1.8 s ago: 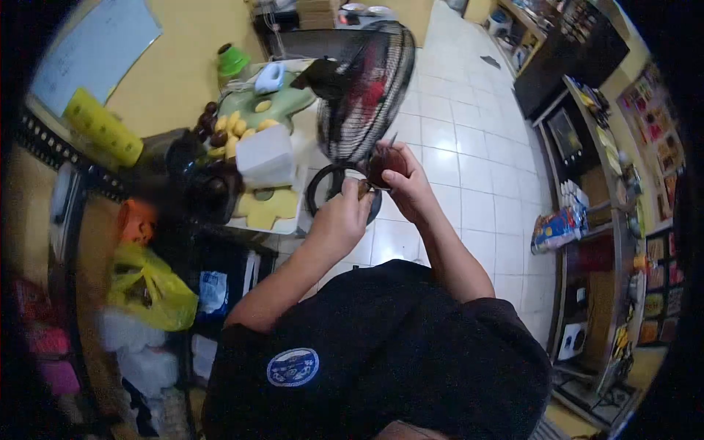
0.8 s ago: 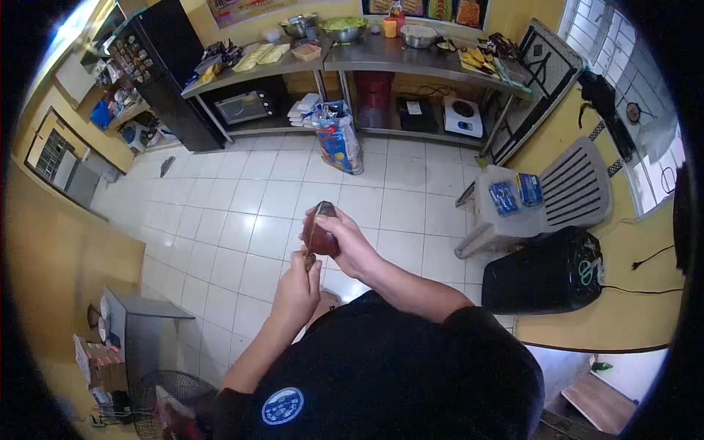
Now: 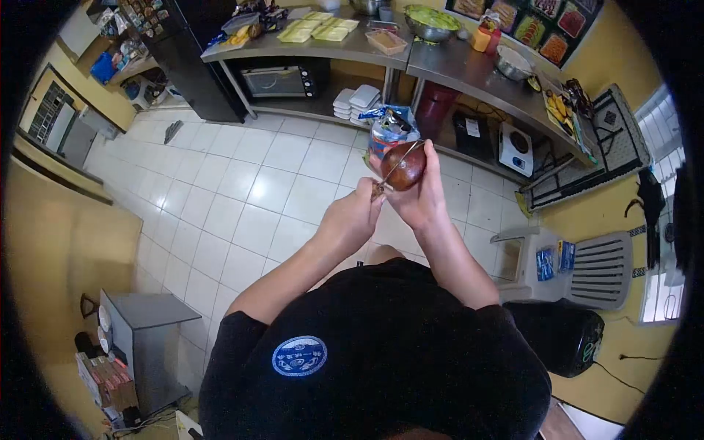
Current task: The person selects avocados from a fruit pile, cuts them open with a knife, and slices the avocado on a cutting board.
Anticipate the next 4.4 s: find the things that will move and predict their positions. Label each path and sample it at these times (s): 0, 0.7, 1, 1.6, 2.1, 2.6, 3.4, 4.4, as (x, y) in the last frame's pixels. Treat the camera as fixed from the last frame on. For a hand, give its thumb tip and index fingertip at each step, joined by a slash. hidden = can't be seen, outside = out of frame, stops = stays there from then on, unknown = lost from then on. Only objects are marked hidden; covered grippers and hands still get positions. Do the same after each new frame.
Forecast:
wooden-handled knife: (388, 177) (293, 67) (260, 51) (223, 41) (210, 48) (210, 33) (215, 24) (219, 39)
reddish-brown avocado: (404, 165) (294, 55) (262, 41) (222, 36) (210, 39) (221, 23) (223, 18) (222, 32)
left hand: (382, 199)/(370, 193) (286, 66)/(278, 68) (255, 48)/(250, 55) (212, 41)/(210, 44) (203, 47)/(200, 50) (215, 26)/(213, 29) (215, 21)/(214, 23) (213, 34)/(215, 28)
right hand: (433, 144)/(403, 147) (301, 47)/(289, 48) (260, 38)/(259, 36) (226, 26)/(220, 34) (214, 31)/(209, 38) (226, 16)/(223, 21) (230, 12)/(228, 16) (225, 29)/(222, 30)

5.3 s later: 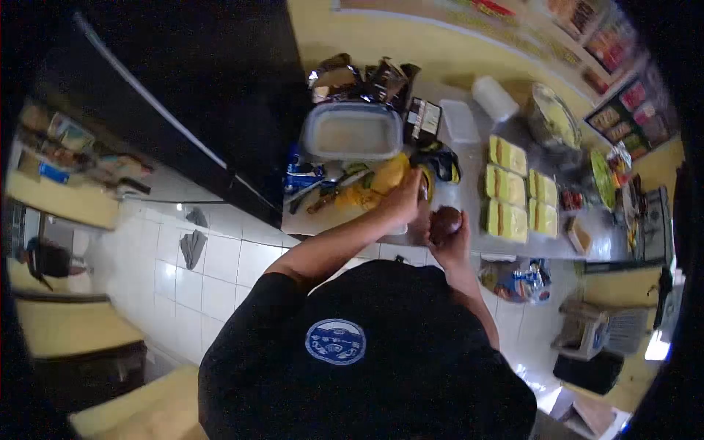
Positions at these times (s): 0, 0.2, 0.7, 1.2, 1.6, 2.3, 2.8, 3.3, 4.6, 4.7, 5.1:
reddish-brown avocado: (444, 224) (460, 215) (469, 204) (459, 205) (425, 261) outside outside outside outside outside outside
olive-brown cut avocado: (422, 183) (422, 188) (422, 202) (422, 217) (399, 321) outside outside outside outside outside outside
left hand: (421, 202)/(417, 170) (428, 183)/(414, 157) (442, 197)/(439, 182) (449, 226)/(425, 205) (426, 331)/(397, 323) outside outside outside outside outside outside
right hand: (465, 212)/(443, 207) (478, 203)/(458, 201) (486, 188)/(468, 189) (461, 215)/(456, 195) (433, 250)/(421, 267) outside outside outside outside outside outside

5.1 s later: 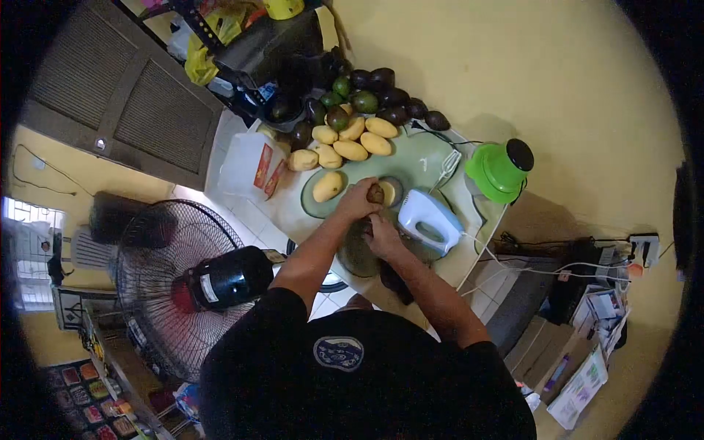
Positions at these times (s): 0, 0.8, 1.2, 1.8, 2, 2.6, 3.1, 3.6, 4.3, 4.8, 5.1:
dark green-brown avocado: (338, 118) (342, 111) (451, 193) (446, 253) (449, 249) (465, 310) (490, 302) (486, 284) (411, 161) hidden hidden
green avocado: (364, 101) (364, 101) (364, 101) (365, 97) (361, 96) (381, 173) (361, 131) (359, 105) (359, 105) (359, 105) hidden
large dark purple avocado: (393, 97) (393, 97) (393, 97) (393, 97) (393, 97) (393, 97) (393, 97) (393, 97) (401, 94) (427, 183) (433, 287)
left hand: (379, 204)/(372, 179) (354, 119)/(334, 103) (442, 167)/(449, 144) (370, 110)/(354, 88) (376, 100)/(359, 93) (382, 178)/(369, 167) (379, 147)/(358, 124) (401, 102)/(385, 91) (407, 101)/(387, 85) (416, 194)/(422, 183) (428, 346)/(417, 304)
right hand: (365, 236)/(370, 215) (437, 245)/(437, 235) (463, 184)/(448, 180) (446, 246)/(443, 243) (456, 241)/(443, 244) (478, 294)/(457, 294) (506, 289)/(487, 287) (470, 278)/(465, 278) (414, 147)/(411, 151) (446, 176)/(424, 164) (459, 315)/(423, 284)

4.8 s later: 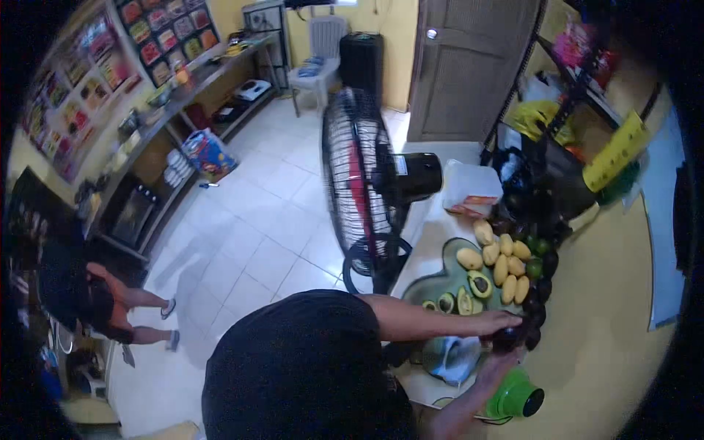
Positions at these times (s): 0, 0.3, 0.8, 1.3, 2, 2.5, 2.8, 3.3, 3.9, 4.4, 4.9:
wooden-handled knife: hidden hidden hidden hidden hidden hidden (67, 188) (86, 207) (84, 216) (77, 212) (76, 212)
large dark purple avocado: (507, 335) (441, 365) hidden hidden (107, 174) (96, 176) (100, 180) (98, 177) (94, 193) (89, 215) (91, 216)
left hand: (523, 320)/(518, 327) (425, 371)/(440, 353) (100, 318)/(108, 330) (61, 212)/(66, 216) (67, 157)/(71, 145) (65, 167)/(68, 168) (82, 175)/(83, 175) (85, 211)/(84, 212) (84, 222)/(84, 224) (82, 218)/(82, 220) (82, 216)/(83, 220)
right hand: (519, 346)/(517, 329) (442, 388)/(452, 354) (244, 267)/(249, 234) (128, 202)/(138, 198) (90, 187)/(94, 199) (84, 191)/(88, 200) (95, 174)/(98, 182) (94, 173)/(96, 178) (92, 186)/(90, 195) (87, 218)/(86, 211) (89, 219)/(88, 210)

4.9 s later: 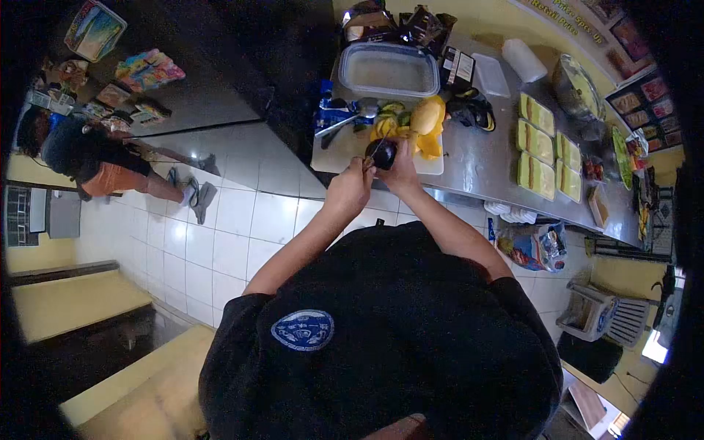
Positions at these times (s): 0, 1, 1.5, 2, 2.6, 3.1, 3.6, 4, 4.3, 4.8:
wooden-handled knife: (372, 156) (377, 167) (392, 161) (400, 160) (409, 159) (417, 165) (426, 166) (428, 165) (413, 124) (411, 99)
large dark purple avocado: (382, 154) (397, 151) (408, 143) (425, 139) (420, 141) (444, 139) (445, 139) (441, 146) (437, 160) (434, 134)
left hand: (372, 170)/(361, 168) (377, 175)/(366, 174) (388, 174)/(376, 170) unknown
right hand: (373, 168)/(393, 139) (386, 159)/(399, 132) (413, 129)/(407, 124) (454, 112)/(432, 109) (443, 125)/(423, 120) (438, 139)/(445, 113) (471, 125)/(444, 117) (474, 136)/(433, 126) (468, 150)/(435, 136) (508, 145)/(485, 138)

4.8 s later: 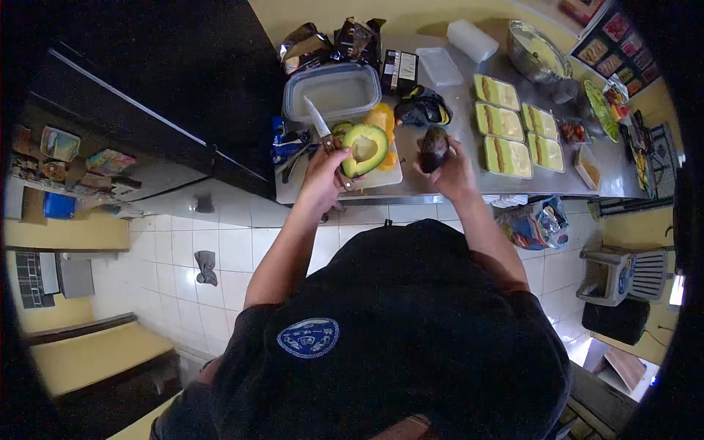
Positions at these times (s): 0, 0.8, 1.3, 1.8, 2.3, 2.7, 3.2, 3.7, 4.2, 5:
wooden-handled knife: (321, 126) (345, 149) (310, 193) (315, 189) (311, 152) (332, 143) stops
large dark purple avocado: (364, 150) (362, 193) (324, 186) (327, 180) (356, 174) (386, 164) (400, 158) (420, 143) (426, 142) (434, 138)
avocado half with pit: (433, 150) (436, 131) (436, 131) (436, 131) (436, 131) (436, 131) (436, 131) (436, 131) (436, 131) hidden
metal spoon: (297, 155) (297, 155) (297, 155) (297, 155) (297, 155) (307, 145) (312, 150) (375, 128) (407, 125) (412, 142)
left hand: (345, 148)/(348, 139) (350, 177)/(349, 177) (313, 208)/(305, 210) (317, 205)/(311, 205) (314, 162)/(306, 152) (296, 157)/(295, 154) (297, 158)/(290, 156) (360, 160)/(365, 141) (385, 159)/(396, 136) (400, 165)/(408, 144)
right hand: (453, 136)/(429, 135) (362, 192)/(358, 173) (330, 183)/(341, 173) (332, 181)/(344, 170) (358, 172)/(357, 167) (391, 150)/(383, 156) (403, 142)/(394, 136) (441, 122)/(416, 121) (453, 123)/(429, 119) (453, 107)/(431, 110)

